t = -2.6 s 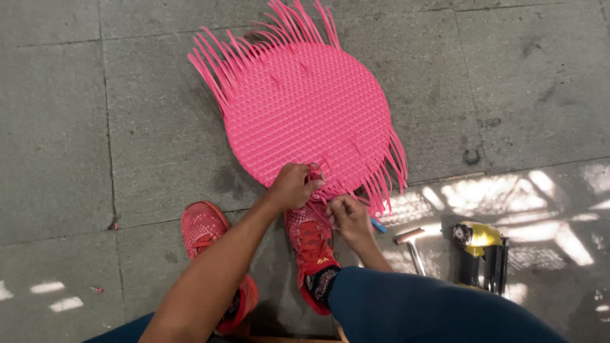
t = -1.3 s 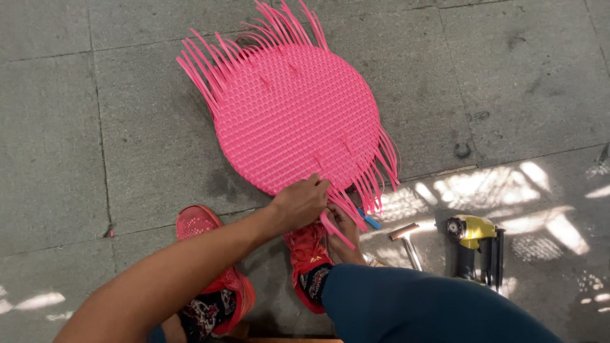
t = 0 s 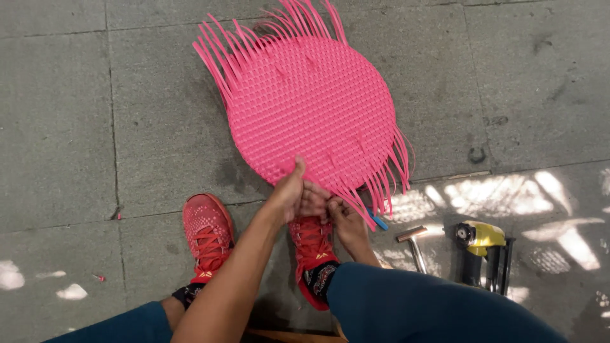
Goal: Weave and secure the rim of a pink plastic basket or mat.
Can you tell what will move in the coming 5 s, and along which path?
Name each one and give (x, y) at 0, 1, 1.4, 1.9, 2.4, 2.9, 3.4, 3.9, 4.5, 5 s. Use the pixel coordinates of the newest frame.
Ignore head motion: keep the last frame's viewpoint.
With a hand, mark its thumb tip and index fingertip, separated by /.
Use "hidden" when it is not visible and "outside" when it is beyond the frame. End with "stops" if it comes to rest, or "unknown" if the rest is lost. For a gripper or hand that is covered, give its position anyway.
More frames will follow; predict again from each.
round pink woven mat: (312, 114) (313, 113) (308, 114) (304, 113) (303, 119) (305, 120) (303, 117) (301, 114) (303, 116) (313, 101)
yellow and black staple gun: (482, 248) (482, 248) (482, 248) (482, 248) (469, 244) (356, 216) (333, 201) (335, 198) (343, 198) (489, 222)
left hand: (300, 160)/(324, 195) (313, 187)/(323, 172) (318, 194)/(320, 168) (319, 196)/(319, 168) (318, 200)/(319, 171) (321, 201)/(323, 171) (320, 203)/(323, 170) (318, 202)/(322, 168) (317, 201)/(322, 168) (322, 189)/(325, 156)
right hand: (331, 202)/(325, 207) (329, 206)/(327, 211) (321, 210)/(316, 213) (476, 239)/(517, 244) (455, 252)/(501, 230) (365, 229)/(369, 209) (337, 212)/(345, 194) (335, 210)/(342, 194) (339, 212)/(348, 192) (468, 227)/(493, 200)

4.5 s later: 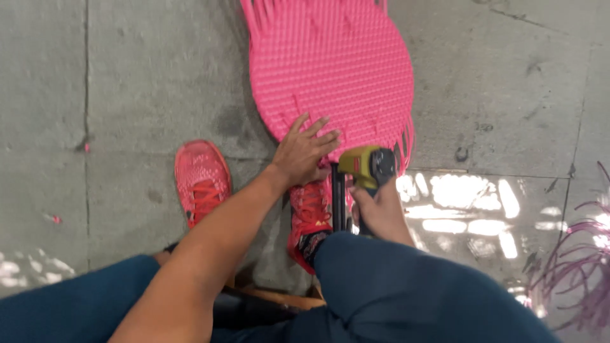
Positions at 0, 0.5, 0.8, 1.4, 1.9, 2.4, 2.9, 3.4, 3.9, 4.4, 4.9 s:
round pink woven mat: (332, 78) (349, 64) (352, 77) (356, 44) (351, 47) (350, 45) (348, 49) (359, 51) (423, 43) (540, 117) (477, 151)
yellow and black staple gun: (364, 177) (460, 217) (455, 218) (446, 220) stops
left hand: (325, 174)/(338, 140) (334, 162)/(346, 129) (333, 160)/(343, 125) (330, 146)/(349, 106) (342, 149)/(350, 103) (334, 132)/(349, 102) (328, 134)/(344, 103) (310, 142)/(347, 104) (359, 94)/(389, 55) (488, 79)/outside (459, 148)/(516, 65)
right hand: (357, 191)/(368, 172) (447, 219)/(476, 200) unknown

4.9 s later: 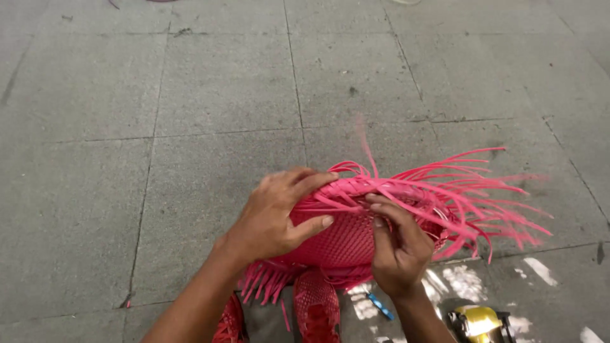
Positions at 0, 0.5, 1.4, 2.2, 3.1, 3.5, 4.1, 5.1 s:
round pink woven mat: (348, 224) (351, 230) (336, 223) (340, 254) (343, 205) (349, 232) (328, 194) (320, 187)
left hand: (327, 224)/(331, 174) (333, 219)/(343, 185) (333, 203)/(330, 185) (340, 248)/(333, 228) (330, 184)/(330, 169) (371, 241)/(345, 211) (339, 254)/(330, 231) (342, 220)/(338, 219)
right hand: (378, 219)/(377, 208) (375, 233)/(388, 209) (371, 224)/(376, 188) (362, 277)/(361, 273) (358, 180)/(357, 176) (362, 229)/(357, 225) (340, 247)/(338, 241) (335, 247)/(338, 228)

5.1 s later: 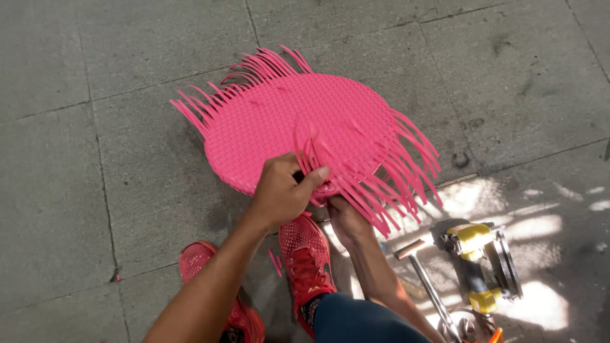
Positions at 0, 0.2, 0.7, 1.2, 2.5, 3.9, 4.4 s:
round pink woven mat: (301, 135) (302, 121) (297, 82) (287, 75) (288, 70) (297, 158) (298, 162)
left hand: (325, 171)/(322, 171) (316, 141)/(298, 128) (335, 58)/(323, 55) (311, 119)/(292, 66) (315, 93)/(295, 67) (297, 232)/(294, 225) (272, 212)/(287, 199)
right hand: (329, 197)/(330, 176) (328, 167)/(327, 152) (341, 99)/(330, 106) (327, 63)/(322, 83) (342, 61)/(361, 90) (339, 250)/(330, 238) (360, 269)/(346, 237)

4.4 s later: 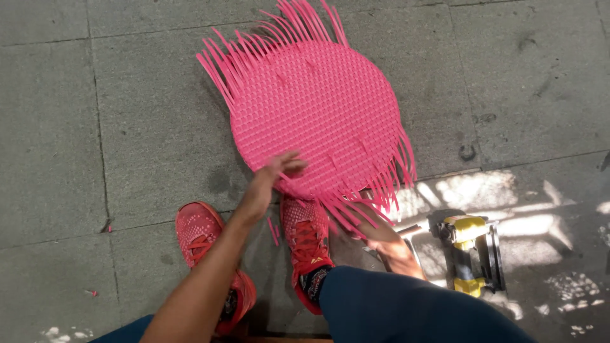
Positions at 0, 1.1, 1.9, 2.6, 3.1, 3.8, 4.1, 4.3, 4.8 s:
yellow and black staple gun: (470, 250) (470, 250) (470, 250) (470, 250) (470, 250) (467, 231) (432, 219) (356, 202) (343, 197)
left hand: (288, 170)/(302, 158) (323, 164)/(321, 169) (322, 209)/(334, 180) (333, 204)/(331, 172) (335, 206)/(336, 178) (334, 206)/(338, 179) (335, 206)/(339, 179) (335, 206)/(339, 179) (335, 200)/(339, 178)
right hand: (366, 235)/(353, 202) (330, 228)/(331, 227) (330, 230)/(330, 220) (321, 172)/(328, 173) (349, 160)/(348, 156) (457, 240)/(484, 210) (438, 225)/(462, 198) (375, 204)/(390, 181) (358, 193)/(374, 167)

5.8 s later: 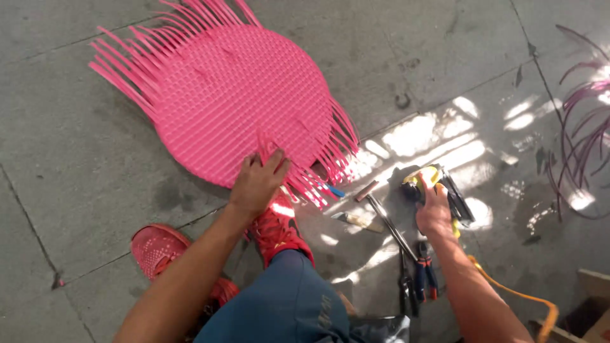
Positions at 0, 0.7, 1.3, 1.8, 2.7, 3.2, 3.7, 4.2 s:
round pink woven mat: (244, 107) (261, 100) (263, 91) (243, 101) (240, 109) stops
small knife with wooden handle: (355, 221) (410, 163) (313, 158) (304, 169) hidden hidden hidden hidden
left hand: (275, 181)/(284, 156) (264, 151)/(265, 131) (267, 165)/(288, 139) (261, 190)/(285, 167) (256, 197)/(246, 200) (247, 202)/(231, 205) (247, 198)/(233, 200) (247, 201)/(257, 185)
right hand: (418, 203)/(424, 172) (406, 170)/(402, 169) (326, 169)/(310, 135) (307, 178)/(307, 160) (283, 206)/(273, 193) (279, 207)/(267, 191) (276, 205)/(267, 190) (273, 198)/(269, 191)

